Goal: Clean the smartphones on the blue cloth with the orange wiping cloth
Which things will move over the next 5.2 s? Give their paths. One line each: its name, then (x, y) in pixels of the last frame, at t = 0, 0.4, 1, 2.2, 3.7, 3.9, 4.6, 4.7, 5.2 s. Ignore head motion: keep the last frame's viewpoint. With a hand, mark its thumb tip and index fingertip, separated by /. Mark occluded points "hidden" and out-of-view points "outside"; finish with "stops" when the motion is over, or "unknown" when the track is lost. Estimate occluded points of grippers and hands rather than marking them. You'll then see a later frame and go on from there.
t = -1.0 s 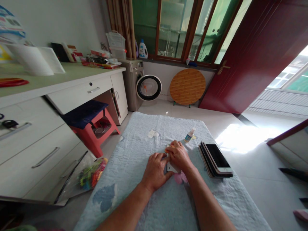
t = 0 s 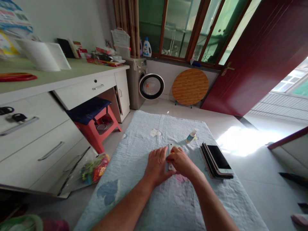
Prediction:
orange wiping cloth: (173, 153) (170, 166) (180, 156) (178, 170) (174, 172) (176, 170) (180, 161) (180, 164) (181, 157)
left hand: (174, 170)/(169, 148) (174, 169)/(170, 150) (177, 173)/(172, 155) (169, 161)/(174, 157) (172, 162)/(174, 156) (173, 163)/(174, 156) (177, 172)/(172, 154) stops
right hand: (169, 161)/(166, 164) (171, 164)/(166, 166) (180, 157)/(176, 157) (178, 172)/(175, 174) (174, 170)/(172, 170) (176, 171)/(174, 170) (179, 159)/(178, 161) (177, 164)/(175, 165) (180, 156)/(176, 156)

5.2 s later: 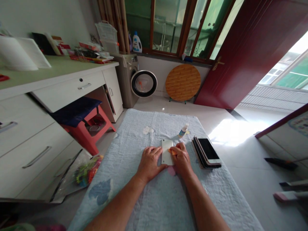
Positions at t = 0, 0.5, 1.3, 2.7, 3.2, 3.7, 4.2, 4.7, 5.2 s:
orange wiping cloth: (173, 152) (172, 154) (172, 153) (169, 160) (175, 151) (178, 151) (178, 151) (183, 153) (183, 153)
left hand: (170, 166)/(165, 149) (168, 166)/(165, 148) (169, 169)/(164, 146) (168, 165)/(164, 145) (172, 168)/(165, 146) (170, 166)/(166, 149) (172, 166)/(162, 149) (162, 154)/(164, 151) (160, 151)/(163, 149)
right hand: (172, 151)/(169, 152) (173, 156)/(167, 153) (173, 156)/(168, 153) (168, 161)/(163, 162) (177, 151)/(172, 148) (179, 152)/(176, 150) (180, 155)/(176, 148) (173, 156)/(170, 152) (164, 156)/(163, 152)

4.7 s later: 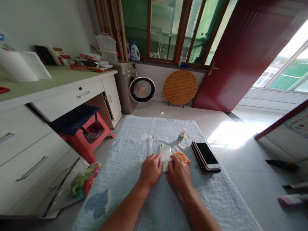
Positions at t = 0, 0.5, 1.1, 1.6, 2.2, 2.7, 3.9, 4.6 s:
white smartphone: (166, 157) (165, 154) (164, 155) (200, 145) (206, 152) (205, 152) (206, 151) (215, 154)
stack of smartphones: (206, 157) (206, 157) (206, 157) (206, 157) (206, 157) (206, 157) (210, 160) (216, 162)
left hand: (161, 161)/(163, 157) (159, 157)/(162, 155) (164, 154)/(161, 147) (163, 157)/(162, 152) (164, 158)/(162, 152) (164, 159)/(163, 153) (212, 157)/(213, 158) (223, 163)/(212, 159)
right hand: (172, 162)/(169, 158) (163, 163)/(161, 158) (161, 166)/(165, 151) (197, 153)/(205, 141) (204, 158)/(210, 149) (205, 159)/(211, 148) (209, 151)/(209, 155) (219, 155)/(215, 157)

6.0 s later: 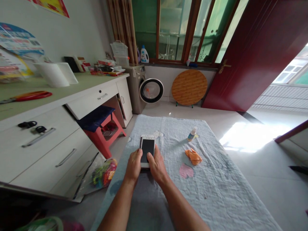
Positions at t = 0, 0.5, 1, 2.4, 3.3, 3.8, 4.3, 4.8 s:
white smartphone: (147, 151) (147, 151) (145, 150) (144, 148) (176, 152) (175, 155) stops
orange wiping cloth: (193, 157) (193, 157) (193, 157) (189, 154) (189, 154) (189, 153) (184, 150) (177, 149)
left hand: (141, 150)/(144, 151) (142, 147)/(146, 144) (140, 147)/(143, 142) (148, 154)/(136, 143) (177, 161)/(168, 145) (178, 161)/(170, 149) (179, 164)/(168, 152) (179, 167)/(170, 153)

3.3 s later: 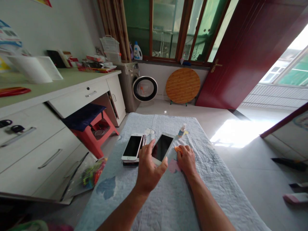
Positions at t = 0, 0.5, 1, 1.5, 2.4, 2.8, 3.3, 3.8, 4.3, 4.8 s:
white smartphone: (162, 148) (164, 151) (162, 153) (163, 153) (163, 153) (163, 154) (168, 152) stops
orange wiping cloth: (178, 150) (179, 149) (173, 146) (167, 145) (169, 146) (163, 149) (169, 146) (169, 145) stops
left hand: (164, 157)/(155, 141) (166, 157)/(159, 145) (168, 160)/(158, 148) (168, 163)/(159, 150) (165, 165)/(161, 152) (165, 164)/(162, 150) (165, 163)/(166, 152) (167, 165)/(168, 156) (168, 166)/(166, 151) (172, 165)/(167, 148)
right hand: (179, 150)/(177, 148) (180, 149)/(178, 146) (175, 145)/(173, 144) (167, 146)/(165, 144) (169, 148)/(169, 144) (164, 151)/(160, 151) (170, 146)/(168, 145) (171, 147)/(166, 144) (171, 146)/(166, 143) (172, 144)/(167, 141)

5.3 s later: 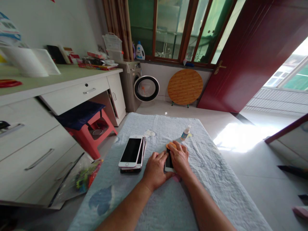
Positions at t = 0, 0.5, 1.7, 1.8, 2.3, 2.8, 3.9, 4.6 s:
white smartphone: (170, 158) (171, 158) (173, 160) (173, 160) (175, 160) (171, 158) (175, 162) (175, 163)
orange wiping cloth: (171, 146) (173, 149) (176, 147) (174, 147) (179, 149) hidden (174, 150) (173, 162)
left hand: (176, 173)/(171, 154) (176, 173)/(172, 155) (180, 178)/(174, 159) (181, 177)/(174, 159) (181, 178)/(173, 158) (178, 173)/(169, 154) (180, 180)/(175, 158) (177, 180)/(172, 154)
right hand: (171, 150)/(167, 146) (173, 151)/(169, 149) (175, 149)/(172, 149) (172, 150)/(169, 149) (179, 150)/(176, 149) (174, 153)/(170, 154) (175, 149)/(171, 149) (174, 163)/(168, 167)

